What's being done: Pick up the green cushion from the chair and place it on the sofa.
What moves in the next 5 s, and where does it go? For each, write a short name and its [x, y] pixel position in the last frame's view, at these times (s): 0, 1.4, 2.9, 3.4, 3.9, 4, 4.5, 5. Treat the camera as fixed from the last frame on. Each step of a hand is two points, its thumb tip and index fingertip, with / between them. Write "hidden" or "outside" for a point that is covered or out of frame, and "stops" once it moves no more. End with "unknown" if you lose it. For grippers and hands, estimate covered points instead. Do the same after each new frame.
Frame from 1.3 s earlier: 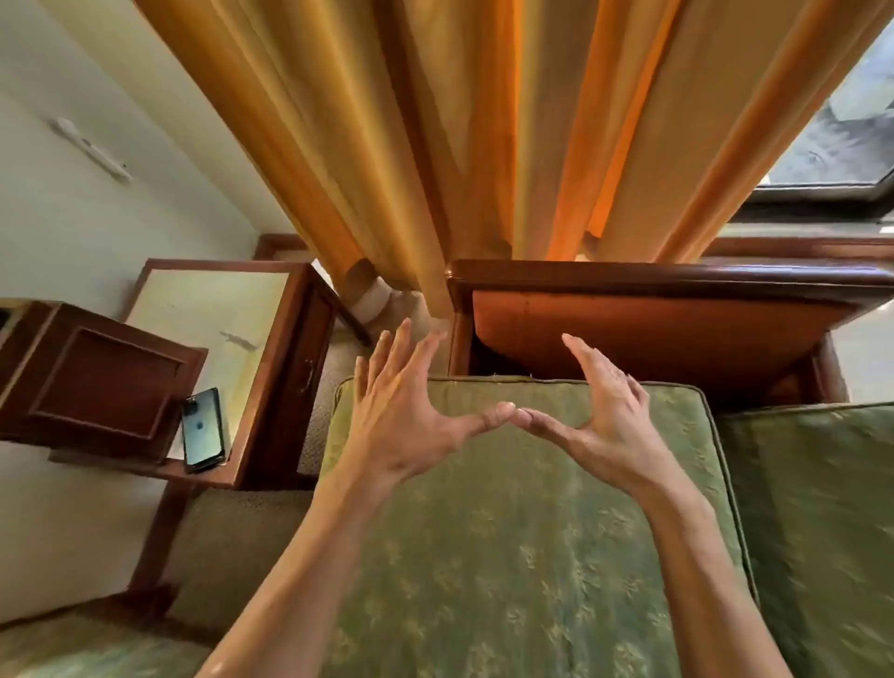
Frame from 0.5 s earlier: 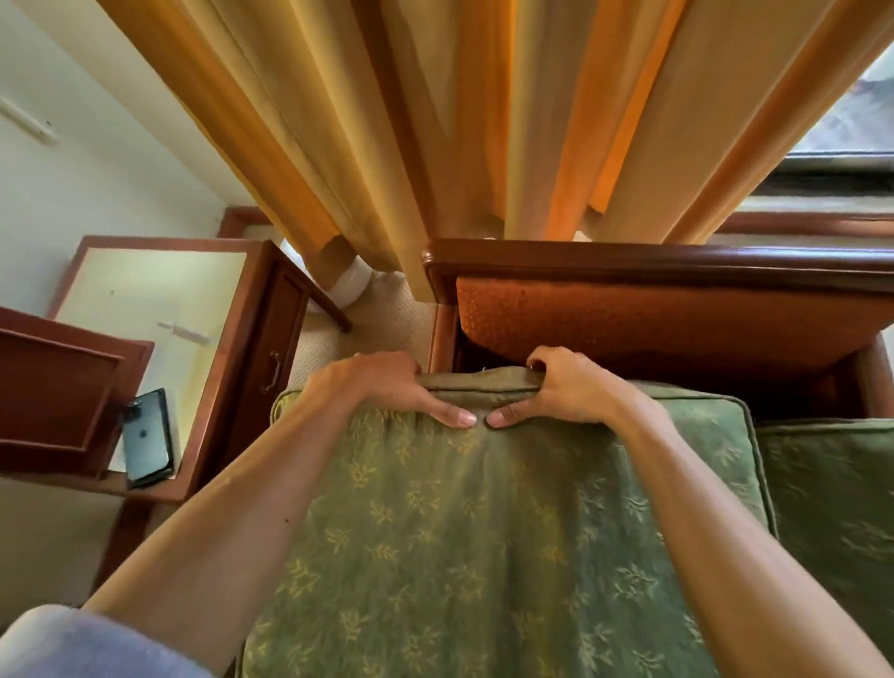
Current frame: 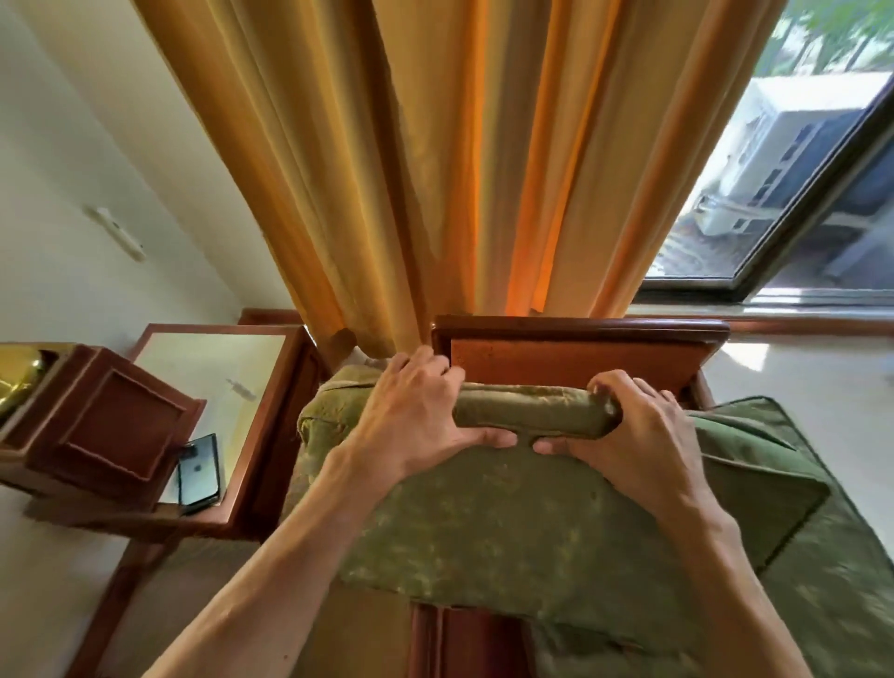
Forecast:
green leaf-patterned cushion: [538, 510] [539, 625] outside outside outside outside hidden outside
left hand: [518, 439]/[459, 395] outside unknown
right hand: [538, 445]/[589, 397] outside/[656, 599] outside outside outside outside unknown

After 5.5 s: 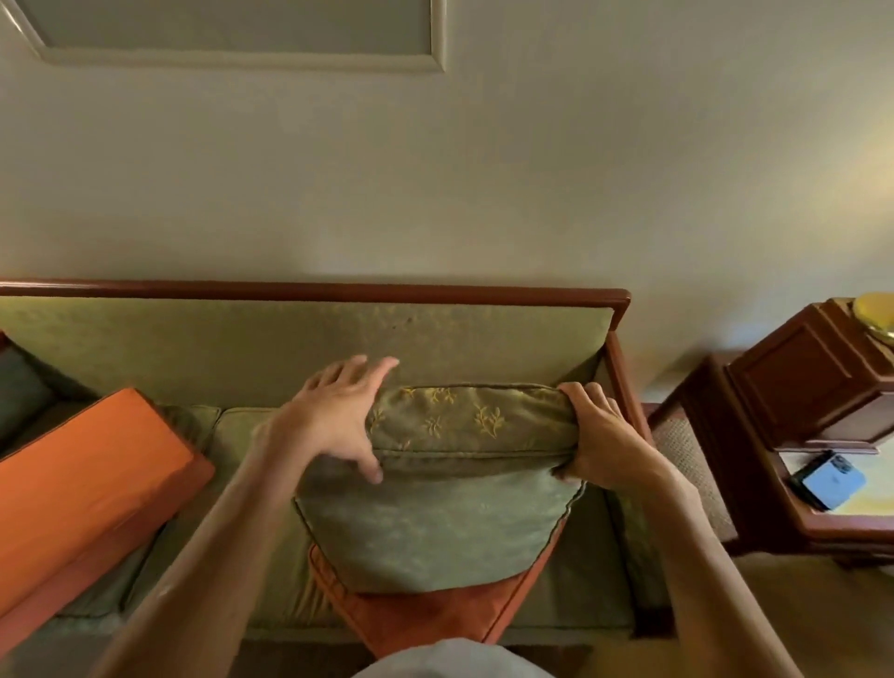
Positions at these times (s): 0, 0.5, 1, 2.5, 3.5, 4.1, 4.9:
green leaf-patterned cushion: [447, 496] [455, 499] [493, 489] [435, 486] [256, 349] [268, 342] [254, 336]
left hand: [387, 477]/[394, 356] [573, 477]/[603, 393] [460, 433]/[462, 316] [390, 491]/[373, 422] [228, 353]/[231, 313] [248, 342]/[246, 304] [211, 308]/[208, 290]
right hand: [552, 475]/[554, 390] [579, 485]/[588, 418] [439, 433]/[442, 350] [484, 479]/[481, 421] [302, 351]/[308, 316] [305, 340]/[315, 308] [310, 318]/[322, 302]

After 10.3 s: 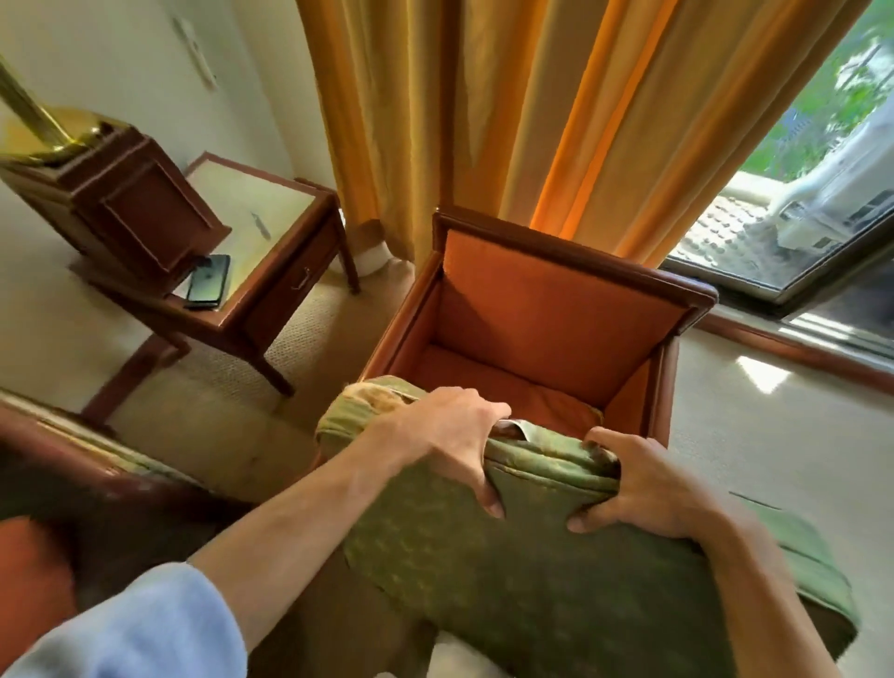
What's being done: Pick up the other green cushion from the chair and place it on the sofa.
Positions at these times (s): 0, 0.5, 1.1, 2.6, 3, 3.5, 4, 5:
green leaf-patterned cushion: [559, 559] outside outside outside outside outside outside outside
left hand: [502, 520]/[489, 441] outside outside outside outside unknown
right hand: [569, 535]/[572, 462] outside outside outside outside outside outside unknown

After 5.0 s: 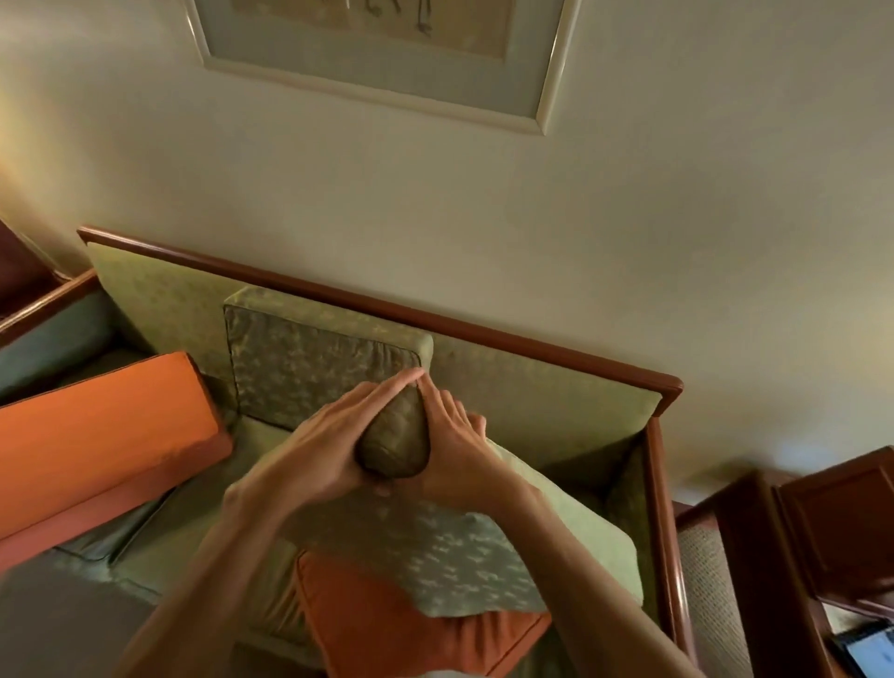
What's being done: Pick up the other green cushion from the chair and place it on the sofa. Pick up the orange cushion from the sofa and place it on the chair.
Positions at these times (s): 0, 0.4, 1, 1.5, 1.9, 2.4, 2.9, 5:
green leaf-patterned cushion: [454, 524] [358, 502] [352, 509] [350, 492] [319, 421] [318, 394] [329, 388] [345, 398]
left hand: [392, 479]/[416, 364] [227, 477]/[250, 396] [289, 503]/[297, 414] [289, 479]/[293, 412] [262, 401]/[277, 349] [272, 377]/[288, 336] [292, 366]/[306, 322] [325, 514]/[309, 547]
right hand: [375, 484]/[418, 366] [409, 530]/[429, 439] [395, 517]/[412, 448] [391, 488]/[397, 437] [357, 410]/[366, 376] [356, 388]/[363, 358] [361, 381]/[385, 341] unknown

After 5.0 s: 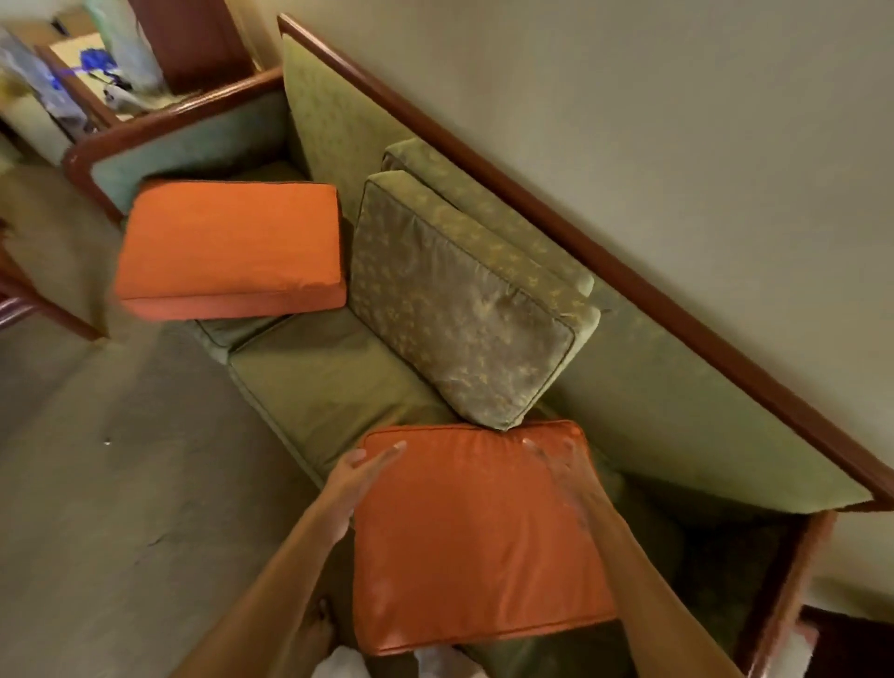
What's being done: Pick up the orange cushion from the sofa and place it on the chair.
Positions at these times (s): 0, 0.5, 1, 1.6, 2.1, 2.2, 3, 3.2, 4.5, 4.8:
orange cushion: [482, 534] [478, 549] [472, 579] [510, 558] [510, 567] [505, 570] [500, 558] [493, 563] outside outside
left hand: [410, 438]/[382, 449] [467, 426]/[424, 417] [474, 493]/[442, 439] [515, 488]/[495, 441] [524, 585]/[579, 503] [511, 601]/[560, 517] [461, 547]/[499, 471] [459, 542]/[496, 473] outside unknown

